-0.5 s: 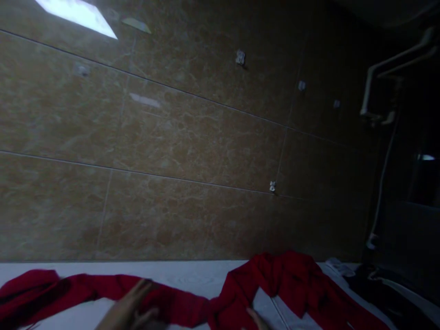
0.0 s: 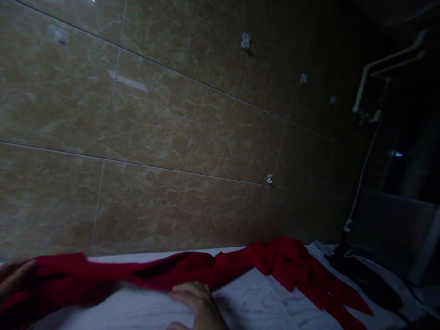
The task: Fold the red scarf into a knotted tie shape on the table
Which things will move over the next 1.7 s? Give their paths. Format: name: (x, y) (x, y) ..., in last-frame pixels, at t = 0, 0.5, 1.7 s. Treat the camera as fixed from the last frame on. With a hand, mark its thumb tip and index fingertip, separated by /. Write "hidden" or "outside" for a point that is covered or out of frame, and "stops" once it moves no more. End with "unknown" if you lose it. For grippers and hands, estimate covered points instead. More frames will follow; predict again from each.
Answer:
red scarf: (120, 274) (111, 268) (132, 288)
right hand: outside/(168, 294) (249, 282)/(246, 284) (213, 288)/(212, 285)

